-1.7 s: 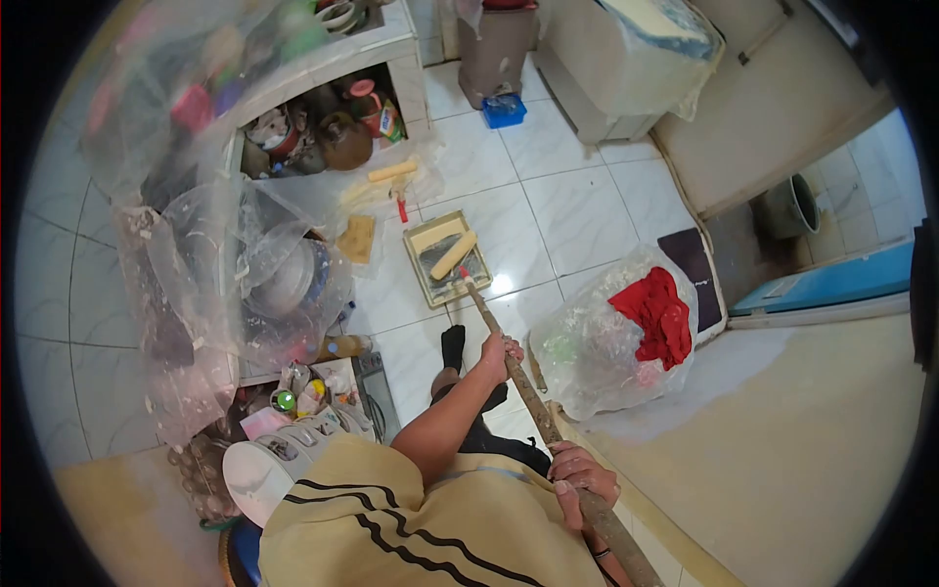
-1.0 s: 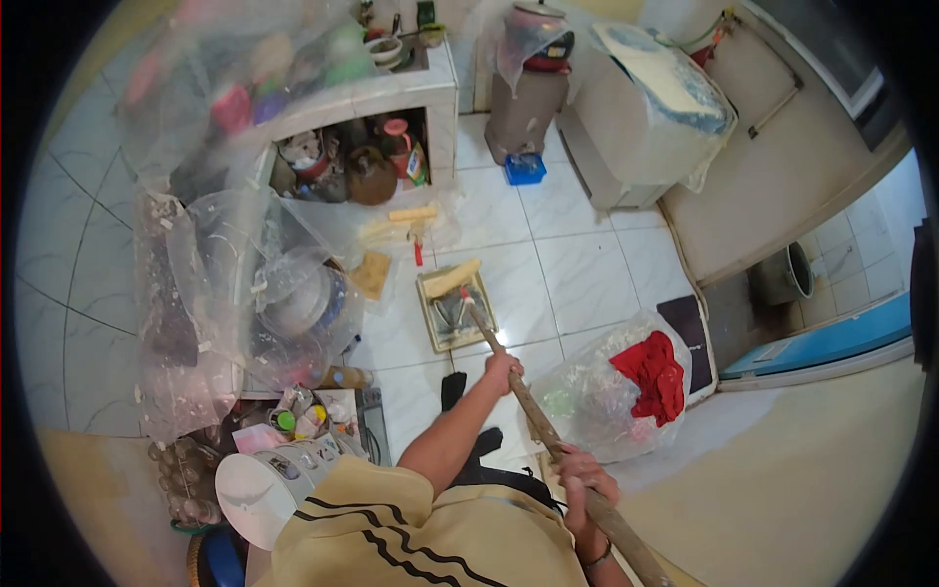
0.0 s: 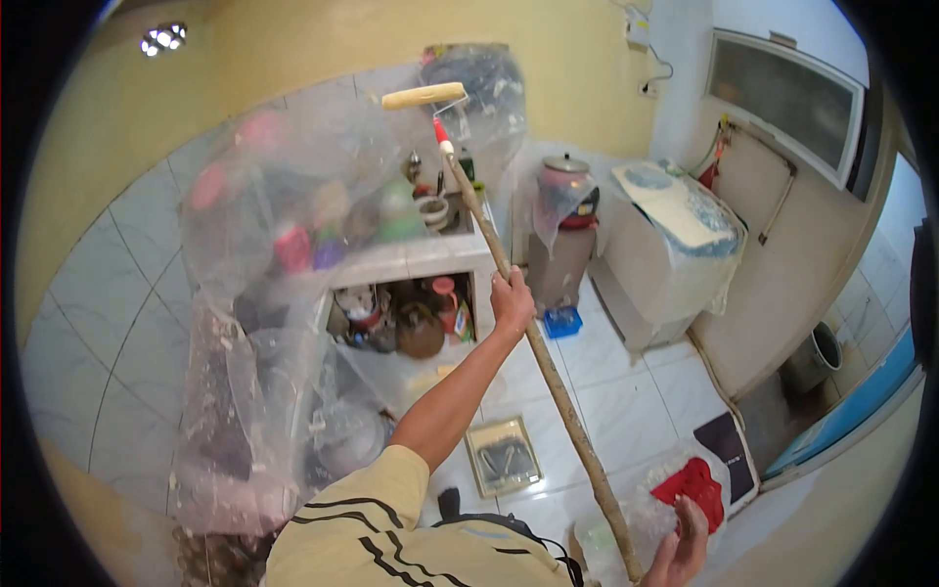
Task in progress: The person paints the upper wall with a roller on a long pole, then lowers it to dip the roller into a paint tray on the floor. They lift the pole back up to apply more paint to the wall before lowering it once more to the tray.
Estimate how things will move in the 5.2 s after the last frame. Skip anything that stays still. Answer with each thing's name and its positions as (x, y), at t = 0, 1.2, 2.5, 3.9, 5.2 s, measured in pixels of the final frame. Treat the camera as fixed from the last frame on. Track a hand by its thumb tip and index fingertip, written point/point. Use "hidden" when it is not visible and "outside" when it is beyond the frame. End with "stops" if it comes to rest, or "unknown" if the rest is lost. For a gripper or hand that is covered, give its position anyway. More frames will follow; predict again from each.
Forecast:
paint roller on long wooden pole: (512, 293) (492, 145) (509, 147) (494, 102) (531, 137)
left hand: (515, 266)/(517, 278) (497, 154)/(507, 167) (514, 158)/(521, 170) (495, 102)/(504, 116) (533, 143)/(538, 157)
right hand: (663, 530)/(678, 504) (519, 251)/(517, 269) (544, 238)/(544, 255) (520, 182)/(519, 201) (564, 218)/(564, 239)

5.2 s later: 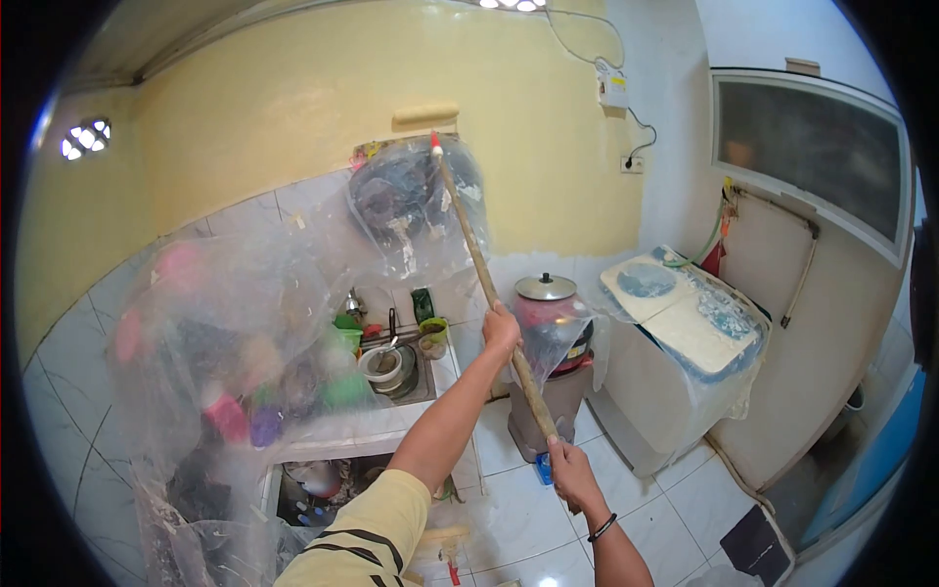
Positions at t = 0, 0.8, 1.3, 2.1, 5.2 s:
paint roller on long wooden pole: (491, 296) (480, 280) (411, 319) (380, 340) hidden
left hand: (497, 300)/(507, 318) (484, 279)/(497, 299) (414, 318)/(428, 336) (388, 345)/(402, 360) unknown
right hand: (553, 438)/(554, 467) (536, 424)/(538, 450) (453, 484)/(459, 502) (417, 492)/(427, 508) unknown

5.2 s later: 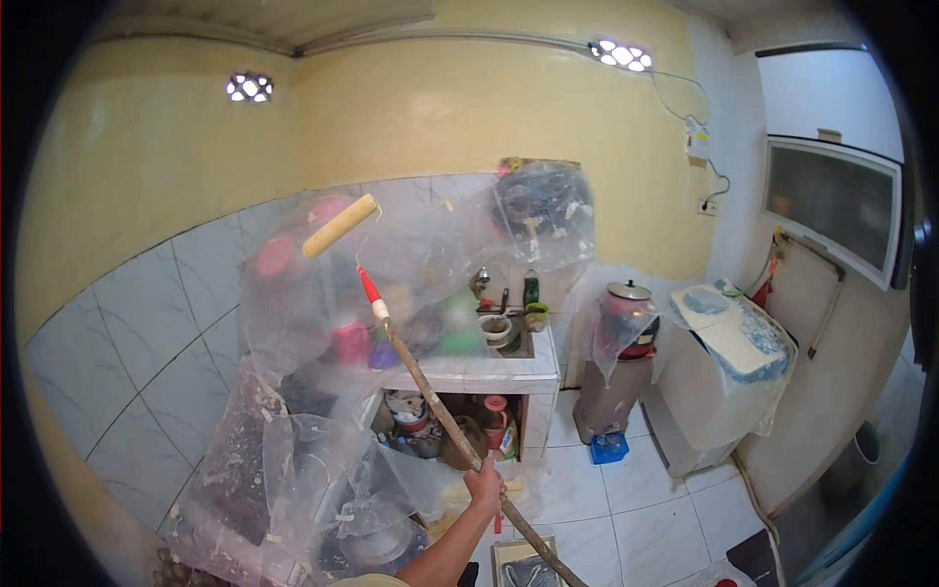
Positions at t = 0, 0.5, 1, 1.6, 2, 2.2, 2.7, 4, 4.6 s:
paint roller on long wooden pole: hidden hidden (496, 384) (500, 224) (469, 186) (464, 185) (455, 178) (455, 190) (442, 169)

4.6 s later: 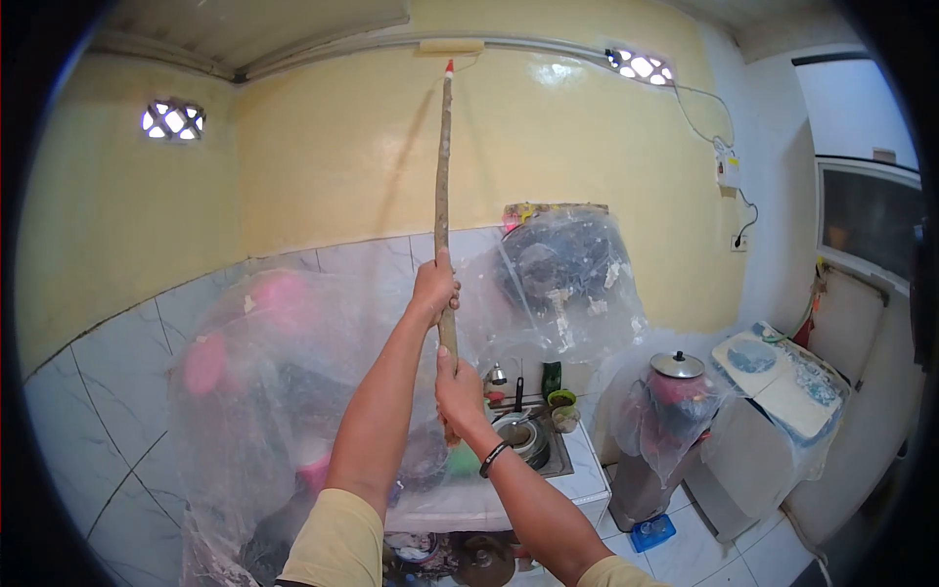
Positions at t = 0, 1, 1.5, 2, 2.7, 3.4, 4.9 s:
paint roller on long wooden pole: (442, 235) (508, 248) (540, 308) (650, 547) hidden hidden hidden
left hand: (444, 250)/(452, 275) (516, 269)/(524, 298) (554, 341)/(558, 357) unknown
right hand: (445, 353)/(440, 381) (527, 368)/(520, 399) (553, 497)/(555, 509) unknown

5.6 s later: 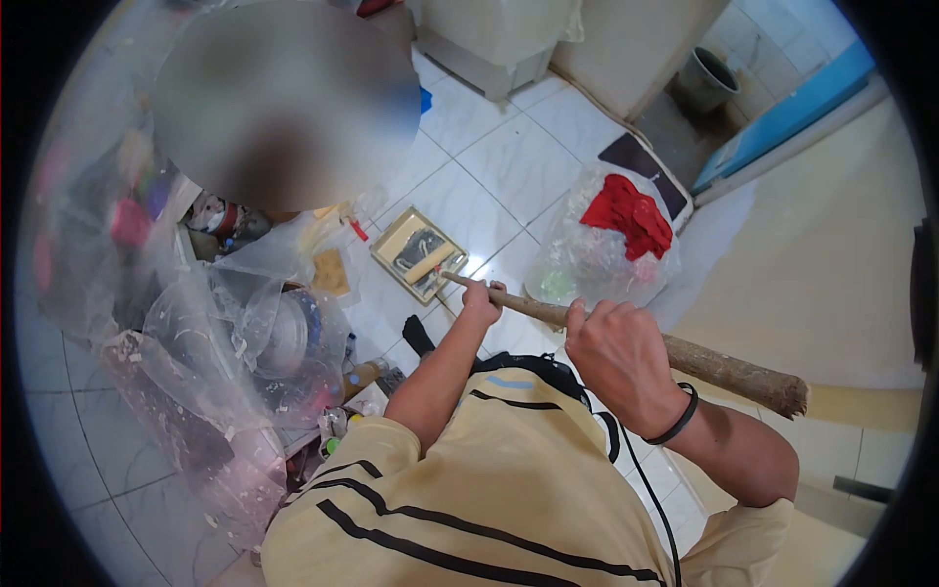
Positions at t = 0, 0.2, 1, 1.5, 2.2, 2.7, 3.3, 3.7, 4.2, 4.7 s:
paint roller on long wooden pole: (503, 299) (501, 294) (493, 261) (421, 200) (337, 140) (334, 136) (361, 124) (373, 119) (384, 123) (405, 106)
left hand: (481, 278)/(482, 281) (483, 274)/(484, 277) (477, 253)/(482, 251) (431, 224)/(439, 214) (377, 160)/(379, 176) (371, 156)/(374, 171) (390, 146)/(391, 162) (399, 142)/(400, 157) (407, 148)/(407, 164) (425, 132)/(422, 152)
right hand: (600, 333)/(596, 315) (587, 319)/(589, 311) (520, 256)/(525, 249) (392, 117)/(406, 145) (279, 71)/(290, 84) (275, 71)/(288, 83) (306, 47)/(324, 59) (326, 43)/(342, 54) (340, 46)/(359, 56) (371, 31)/(391, 39)

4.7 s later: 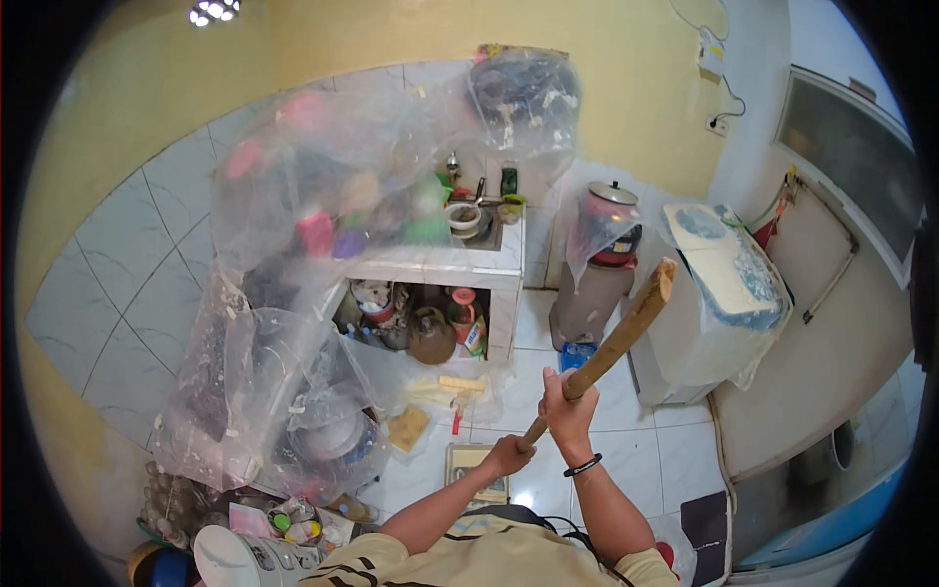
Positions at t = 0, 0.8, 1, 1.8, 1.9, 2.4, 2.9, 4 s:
paint roller on long wooden pole: (531, 434) (540, 441) (532, 444) (508, 434) (494, 425) (399, 385) (337, 404) (378, 504)
left hand: (537, 449)/(523, 458) (550, 449)/(533, 455) (545, 444)/(531, 450) (521, 439)/(514, 442) (509, 432)/(502, 435) (434, 387)/(429, 395) (372, 407)/(363, 400) (362, 543)/(364, 544)
right hand: (549, 371)/(556, 393) (569, 371)/(575, 397) (560, 367)/(566, 392) (550, 378)/(555, 395) (545, 381)/(545, 392) (372, 373)/(388, 386) (295, 425)/(299, 419) (542, 426)/(548, 419)

